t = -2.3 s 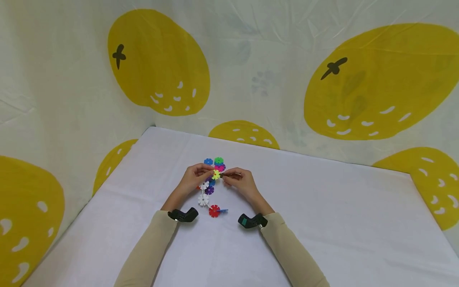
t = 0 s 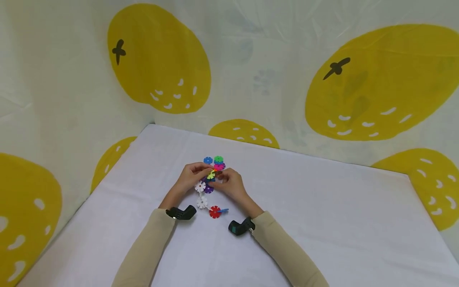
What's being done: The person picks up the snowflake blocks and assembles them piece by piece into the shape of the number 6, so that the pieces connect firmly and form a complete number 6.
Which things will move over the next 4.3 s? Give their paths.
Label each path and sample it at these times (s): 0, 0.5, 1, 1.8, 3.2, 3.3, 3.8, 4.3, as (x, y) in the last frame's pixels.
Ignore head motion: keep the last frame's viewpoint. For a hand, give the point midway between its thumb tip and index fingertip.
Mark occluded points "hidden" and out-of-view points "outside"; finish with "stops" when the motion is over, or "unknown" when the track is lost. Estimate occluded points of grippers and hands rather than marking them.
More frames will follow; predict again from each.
blue snowflake block: (211, 181) (217, 179) (225, 171) (226, 170) (216, 175) (216, 175) (212, 173) (213, 173)
right hand: (217, 183) (219, 181) (229, 171) (233, 168) (224, 174) (224, 174) (217, 186) (213, 190)

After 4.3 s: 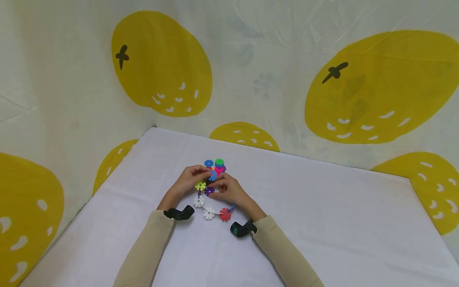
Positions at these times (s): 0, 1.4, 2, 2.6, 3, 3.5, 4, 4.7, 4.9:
purple snowflake block: (209, 191) (215, 184) (220, 178) stops
right hand: (213, 192) (222, 184) (227, 179) (225, 180) (226, 178) (226, 174) (226, 162) (226, 164) (228, 166)

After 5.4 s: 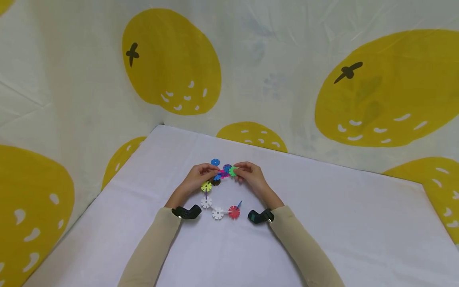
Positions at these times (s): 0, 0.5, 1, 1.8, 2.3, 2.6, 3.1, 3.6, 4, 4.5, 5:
chain of interlocked snowflake blocks: (207, 203) (207, 203) (207, 204) (208, 205) (207, 212) stops
blue snowflake block: (217, 177) (217, 177) (217, 179) (217, 180) (212, 185) (211, 185) stops
green snowflake block: (233, 171) (232, 173) (231, 176) (230, 176) (223, 177) stops
blue snowflake block: (227, 168) (227, 168) (227, 168) (227, 168) (227, 168) (227, 168) (228, 169) (229, 173) (229, 175) (229, 177) (227, 179)
right hand: (239, 168) (238, 171) (236, 174) (235, 172) (230, 175) (235, 170) (233, 169) (235, 172) (236, 175) (236, 178) (235, 180)

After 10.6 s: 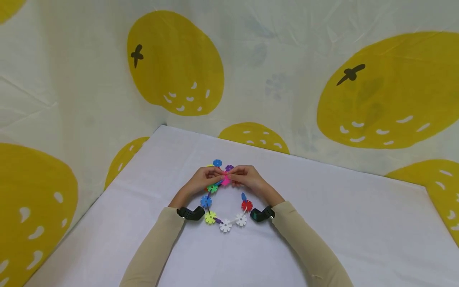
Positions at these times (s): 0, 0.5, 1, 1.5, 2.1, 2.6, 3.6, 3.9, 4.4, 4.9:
purple snowflake block: (229, 168) (229, 169) (230, 169) (232, 173) (233, 180) (231, 180) stops
right hand: (233, 176) (236, 169) (234, 169) (238, 172) (241, 180) (238, 183) (232, 175) (231, 176) (231, 177) (238, 177)

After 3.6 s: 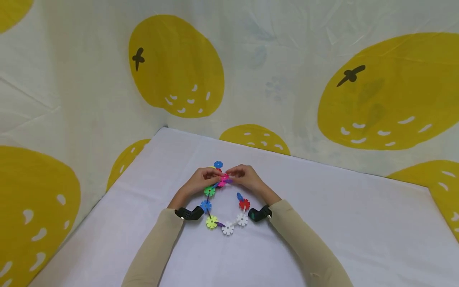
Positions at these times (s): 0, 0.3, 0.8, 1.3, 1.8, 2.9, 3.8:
pink snowflake block: (225, 177) (226, 177) (227, 178) (232, 179) (236, 181) (236, 183) (235, 179)
right hand: (233, 177) (231, 178) (232, 179) (238, 179) (241, 177) (241, 181) (246, 199)

